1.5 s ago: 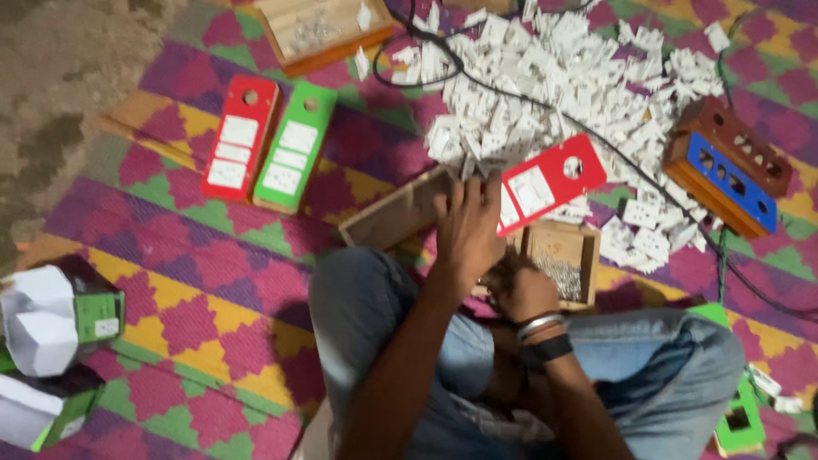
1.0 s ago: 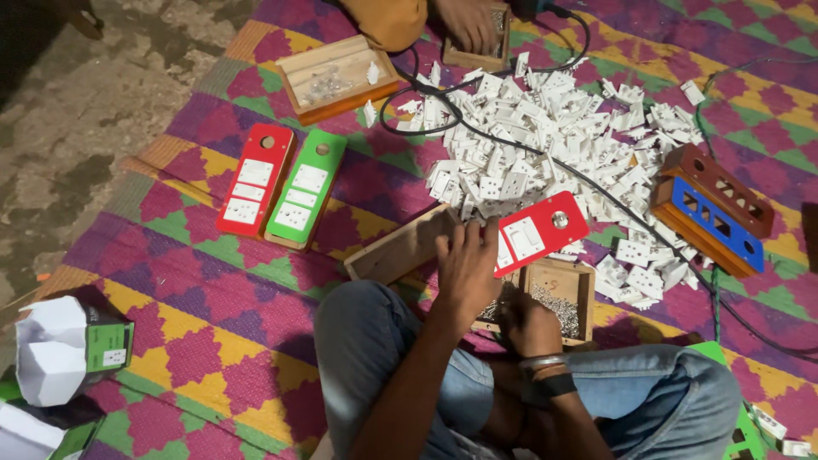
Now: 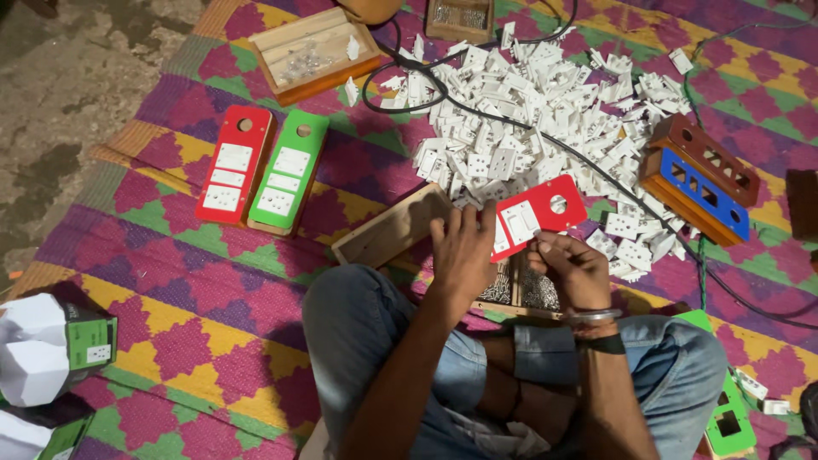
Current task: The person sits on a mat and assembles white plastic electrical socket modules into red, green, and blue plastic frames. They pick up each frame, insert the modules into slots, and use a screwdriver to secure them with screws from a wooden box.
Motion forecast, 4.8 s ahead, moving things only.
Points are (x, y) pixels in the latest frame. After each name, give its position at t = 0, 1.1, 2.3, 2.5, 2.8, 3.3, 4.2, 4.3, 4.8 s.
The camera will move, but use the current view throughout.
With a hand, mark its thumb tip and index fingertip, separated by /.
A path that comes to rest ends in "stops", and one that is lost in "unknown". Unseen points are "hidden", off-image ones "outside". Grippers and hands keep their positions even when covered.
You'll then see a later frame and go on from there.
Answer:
left hand: (487, 263)/(490, 201) (495, 265)/(494, 205) (486, 255)/(484, 197) (490, 259)/(486, 197) (492, 259)/(493, 201) (492, 254)/(498, 200) (508, 257)/(494, 203) stops
right hand: (547, 248)/(542, 237) (547, 234)/(551, 244) (541, 265)/(541, 261) (547, 253)/(540, 240) (531, 244)/(531, 238) (538, 237)/(538, 234) (540, 231)/(545, 236) (536, 226)/(534, 233) (537, 232)/(535, 233)

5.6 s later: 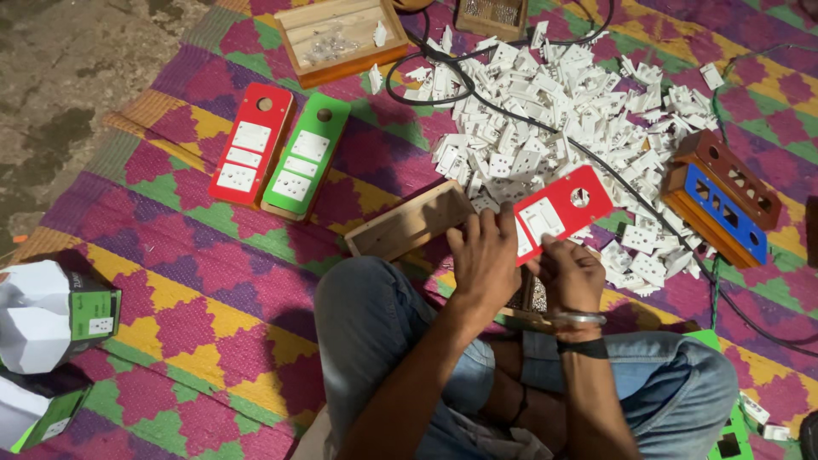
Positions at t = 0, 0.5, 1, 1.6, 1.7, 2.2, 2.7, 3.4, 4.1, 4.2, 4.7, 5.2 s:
red switchboard plate with white modules: (536, 222) (539, 221) (534, 225) (534, 225) (538, 228) (551, 240) (554, 244) (528, 217) (540, 229) (543, 232) (545, 238) (558, 242)
left hand: (510, 263)/(506, 203) (517, 265)/(507, 201) (505, 254)/(510, 201) (503, 260)/(509, 205) (504, 256)/(515, 205) (507, 263)/(529, 212) (508, 264)/(532, 216) (497, 245)/(502, 193) (504, 253)/(520, 202) (507, 252)/(525, 204) (511, 255)/(529, 209) (537, 289)/(561, 224)
right hand: (552, 240)/(545, 242) (561, 246)/(549, 253) (510, 277)/(514, 272) (552, 272)/(549, 268) (569, 262)/(567, 252) (585, 222)/(579, 220) (569, 221)/(576, 214) (498, 283)/(498, 273) (568, 244)/(565, 235) (571, 225)/(562, 216) (550, 218)/(552, 207) (612, 225)/(600, 225)

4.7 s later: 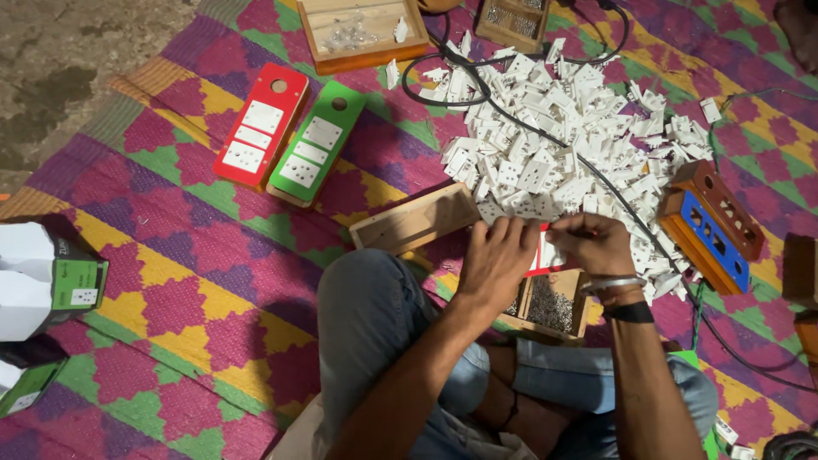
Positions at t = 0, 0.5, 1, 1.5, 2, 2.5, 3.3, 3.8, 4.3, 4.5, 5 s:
red switchboard plate with white modules: (542, 249) (554, 255) (528, 227) (532, 227) (528, 231) (534, 238) (528, 231) (532, 227) (532, 230) (534, 236) (542, 240)
left hand: (507, 263)/(529, 220) (530, 298)/(561, 237) (510, 252)/(540, 239) (491, 246)/(534, 238) (494, 251)/(532, 245) (503, 264)/(535, 258) (498, 242)/(534, 237) (501, 247)/(534, 238) (508, 248)/(535, 245) (508, 256)/(533, 251) (515, 267)/(539, 238)
right hand: (548, 230)/(551, 220) (607, 242)/(595, 242) (557, 269)/(559, 277) (507, 296)/(508, 285) (542, 282)/(541, 276) (562, 247)/(555, 245) (558, 257)/(552, 237) (514, 299)/(526, 295) (526, 292)/(525, 289) (564, 268)/(556, 266) (558, 257)/(548, 259)

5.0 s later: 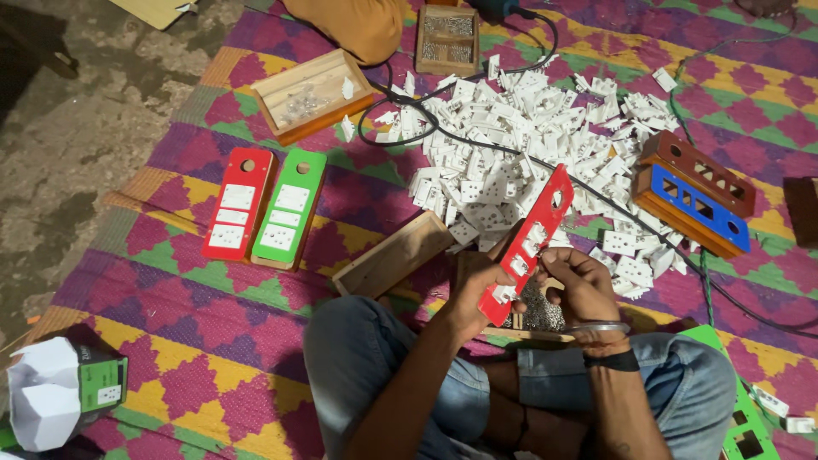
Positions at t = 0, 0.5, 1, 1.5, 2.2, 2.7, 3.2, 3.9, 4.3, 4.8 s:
red switchboard plate with white modules: (527, 245) (527, 245) (528, 247) (527, 246) (529, 244) (530, 243) (534, 244) (526, 244) (511, 237) (528, 242)
left hand: (507, 278)/(525, 243) (506, 276)/(530, 258) (508, 280)/(527, 243) (509, 277)/(528, 251) (514, 277)/(530, 233) (515, 274)/(530, 239) (517, 284)/(529, 228) (508, 265)/(534, 255) (489, 257)/(522, 248) (513, 271)/(527, 253)
right hand: (551, 257)/(542, 261) (551, 256)/(544, 261) (553, 259)/(547, 261) (545, 258)/(545, 256) (544, 255)/(550, 257) (551, 259)/(552, 255) (556, 258)/(549, 259) (584, 244)/(564, 256) (589, 272)/(559, 241) (527, 304)/(533, 301)

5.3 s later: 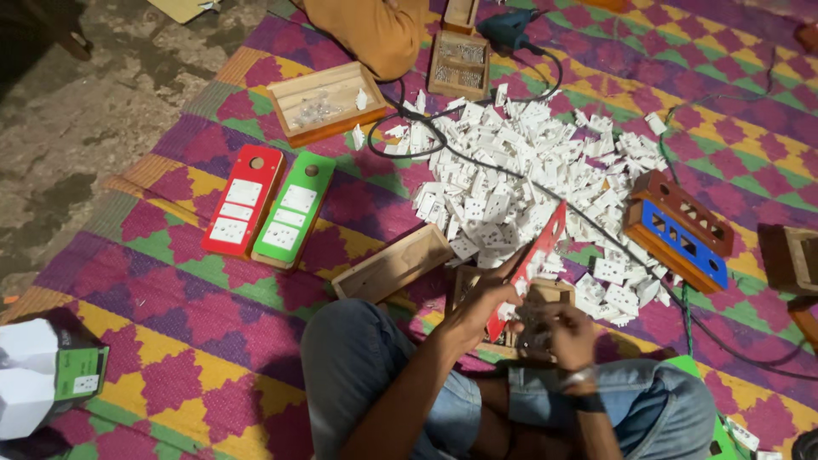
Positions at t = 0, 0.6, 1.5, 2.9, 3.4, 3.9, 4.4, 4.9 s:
red switchboard plate with white modules: (528, 270) (541, 280) (541, 276) stops
left hand: (516, 300)/(527, 248) (523, 314)/(546, 261) (526, 314)/(541, 259) (526, 313)/(541, 255) (532, 313)/(546, 247) (526, 320)/(541, 258) (533, 321)/(544, 253) (531, 318)/(550, 259)
right hand: (543, 310)/(538, 308) (568, 275)/(564, 271) (565, 260)/(569, 262) (560, 267)/(562, 262) (562, 268)/(570, 263) (563, 263)/(568, 260) (565, 259)/(567, 263) (581, 255)/(579, 258)

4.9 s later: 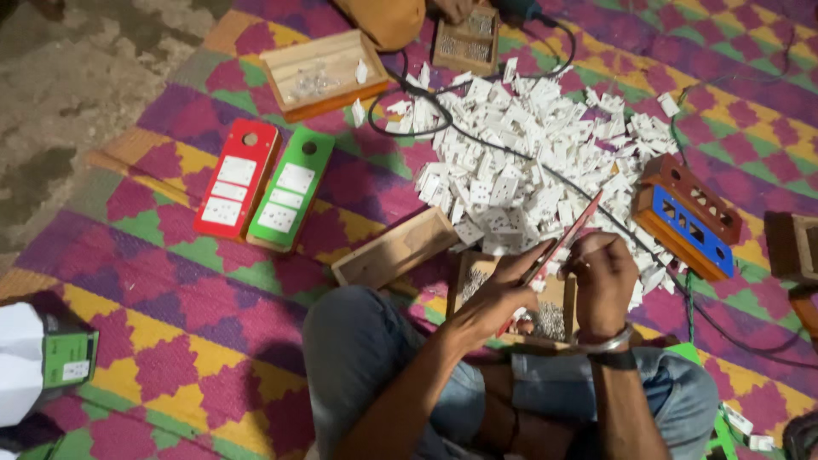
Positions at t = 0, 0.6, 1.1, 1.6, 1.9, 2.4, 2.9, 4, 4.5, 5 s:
red switchboard plate with white modules: (550, 258) (551, 260) (552, 261) (556, 277) (545, 267) stops
left hand: (535, 305)/(557, 245) (535, 307)/(555, 248) (534, 311)/(549, 256) (537, 312)/(551, 261) (526, 300)/(533, 267) (531, 299)/(537, 265) (534, 304)/(542, 268) (537, 306)/(539, 272) (537, 303)/(538, 269) (538, 306)/(537, 266)
right hand: (589, 241)/(586, 245) (581, 246)/(588, 249) (576, 252)/(585, 252) (594, 264)/(587, 272) (521, 326)/(527, 313) (515, 325)/(519, 313) (570, 283)/(569, 278) (561, 277)/(558, 274) stops

